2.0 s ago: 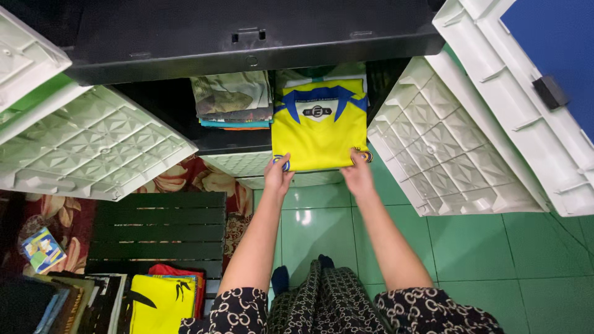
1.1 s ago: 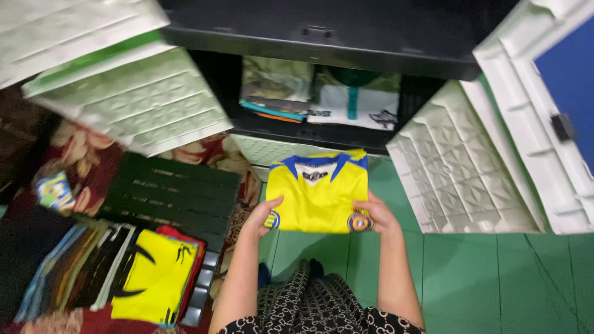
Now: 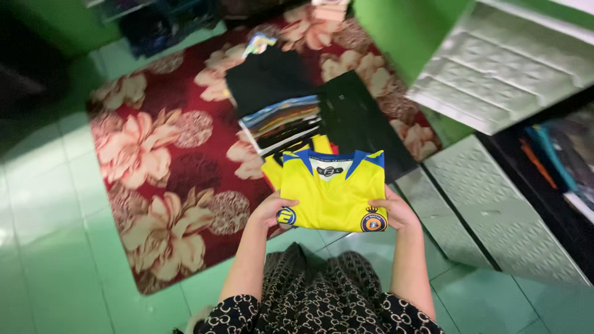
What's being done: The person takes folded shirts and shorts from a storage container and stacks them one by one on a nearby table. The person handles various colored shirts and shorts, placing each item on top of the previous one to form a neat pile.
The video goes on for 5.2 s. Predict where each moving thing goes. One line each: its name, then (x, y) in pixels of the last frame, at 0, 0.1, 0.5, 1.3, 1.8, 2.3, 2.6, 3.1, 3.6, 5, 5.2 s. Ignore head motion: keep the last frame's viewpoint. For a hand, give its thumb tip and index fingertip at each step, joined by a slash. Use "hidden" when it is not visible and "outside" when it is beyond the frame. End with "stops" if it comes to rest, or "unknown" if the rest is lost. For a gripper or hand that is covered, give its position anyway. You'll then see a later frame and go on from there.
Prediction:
yellow jersey with blue collar: (332, 193) (326, 189) (310, 179) (300, 164) (300, 162) (301, 156) (304, 163) stops
white polo shirt with teal collar: (580, 199) (580, 199) (580, 199) (580, 199) (580, 199) (580, 199) (580, 199) (580, 199) (580, 199) (580, 199) (561, 179)
left hand: (297, 202)/(301, 188) (293, 201)/(296, 186) (285, 196)/(284, 182) (286, 192)/(279, 188) (285, 194)/(273, 189) (302, 197)/(296, 177) (301, 205)/(289, 187) (316, 199)/(304, 178) (374, 204)/(381, 171) (476, 237)/(495, 208) (468, 242)/(487, 214)
right hand: (370, 203)/(366, 181) (363, 199)/(360, 177) (342, 178)/(335, 163) (328, 168)/(331, 153) (333, 163)/(342, 149) (311, 174)/(315, 161) (317, 180)/(323, 168) (352, 201)/(363, 190) (407, 222)/(419, 216) (576, 203)/(571, 199) (582, 190)/(576, 187)

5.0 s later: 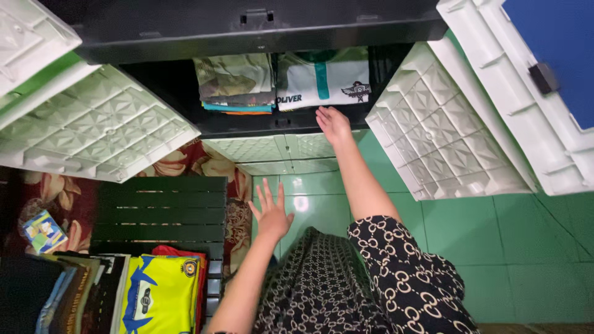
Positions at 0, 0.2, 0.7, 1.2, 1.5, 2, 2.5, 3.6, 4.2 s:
white polo shirt with teal collar: (323, 81) (324, 81) (336, 86) (327, 113) (330, 118) (314, 151) (278, 228) (150, 293) (139, 296)
left hand: (294, 214)/(280, 182) (295, 222)/(282, 190) (315, 208)/(290, 181) (299, 148)/(294, 141) (298, 150)/(295, 142) (282, 181)/(285, 175) (246, 251)/(249, 240) (174, 327)/(173, 323) (156, 324)/(147, 321)
right hand: (326, 107)/(325, 104) (321, 95)/(319, 94) (330, 99)/(330, 103) (337, 146)/(338, 143) (381, 135)/(374, 132) (354, 159)/(351, 158) (316, 212)/(312, 210) (181, 258)/(181, 250) (161, 260)/(152, 249)

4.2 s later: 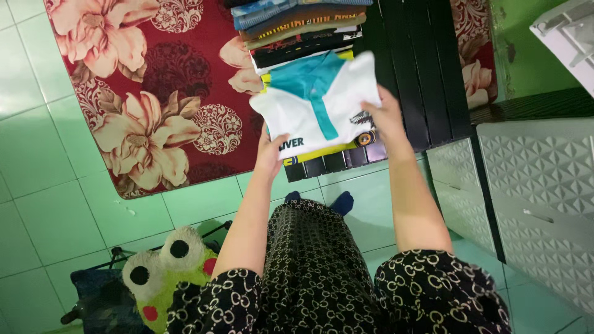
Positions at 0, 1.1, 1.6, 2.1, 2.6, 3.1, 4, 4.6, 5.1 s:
left hand: (287, 138)/(277, 118) (281, 156)/(274, 151) (284, 161)/(270, 154) (315, 201)/(298, 177) (357, 222)/(356, 178) (426, 272)/(453, 230) (552, 330)/outside (522, 297)/(561, 272) outside
right hand: (361, 104)/(366, 84) (369, 130)/(382, 122) (380, 138)/(388, 133) (351, 198)/(374, 183) (424, 213)/(459, 202) (476, 278)/(510, 280) outside outside outside

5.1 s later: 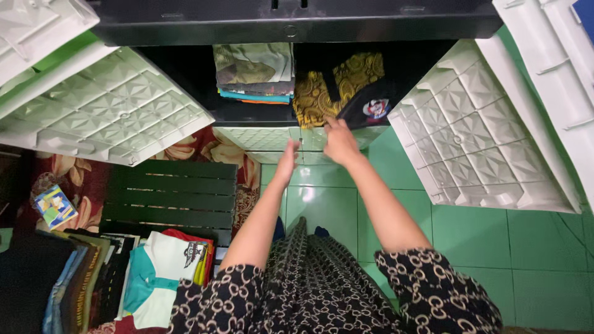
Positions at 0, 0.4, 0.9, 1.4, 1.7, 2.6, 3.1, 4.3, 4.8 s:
black and gold paisley polo shirt: (342, 91) (330, 118) (338, 132) (327, 159) (308, 187) (186, 312) (134, 323) (157, 296) (150, 294)
left hand: (294, 140)/(300, 141) (293, 139)/(293, 133) (304, 144)/(303, 135) (292, 167)/(295, 164) (271, 201)/(274, 193) outside outside outside (177, 328)/outside
right hand: (331, 144)/(327, 129) (336, 158)/(327, 143) (364, 143)/(363, 140) (361, 172)/(361, 158) (347, 194)/(345, 175) (208, 294)/(193, 276) (147, 293)/(130, 278) (184, 265)/(179, 252) (178, 263)/(166, 254)

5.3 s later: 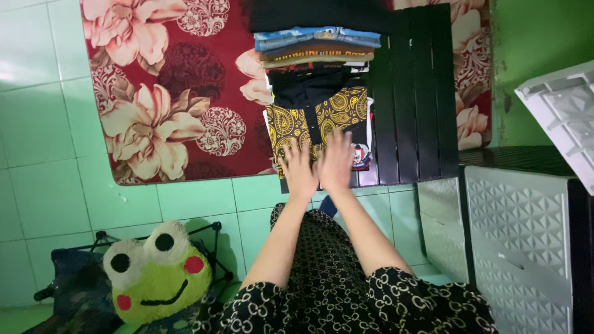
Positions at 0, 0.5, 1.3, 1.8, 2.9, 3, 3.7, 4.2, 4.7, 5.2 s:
left hand: (313, 161)/(304, 143) (316, 166)/(305, 145) (339, 228)/(325, 189) (367, 240)/(377, 192) (545, 332)/outside outside outside outside outside outside
right hand: (324, 153)/(334, 135) (321, 154)/(335, 134) (388, 207)/(403, 188) (408, 240)/(436, 223) outside outside outside outside outside outside

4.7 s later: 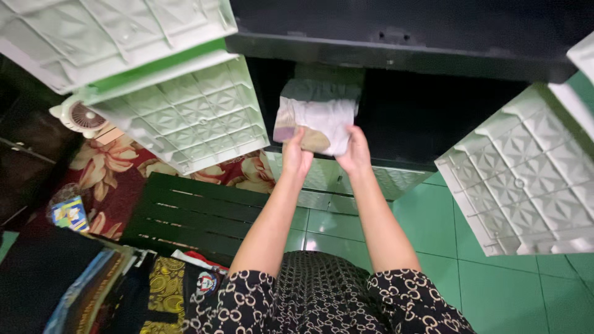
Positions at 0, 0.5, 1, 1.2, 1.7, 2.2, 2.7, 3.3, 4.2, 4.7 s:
gray, white and khaki shorts: (316, 116) (291, 198) (233, 269) (224, 279) (219, 253) (211, 224) (220, 221) stops
left hand: (301, 128)/(305, 122) (278, 212)/(276, 193) (250, 287)/(245, 264) (244, 302)/(237, 277) (240, 280)/(237, 265) (236, 249)/(240, 248) (251, 252)/(245, 255) (273, 258)/(269, 263) (281, 263)/(258, 234) (311, 188)/(303, 152)
right hand: (348, 126)/(336, 116) (326, 175)/(318, 173) (284, 230)/(279, 225) (275, 245)/(270, 240) (270, 245)/(266, 243) (253, 231)/(254, 220) (253, 229)/(262, 226) (263, 245)/(274, 236) (313, 243)/(330, 222) (327, 176)/(343, 150)

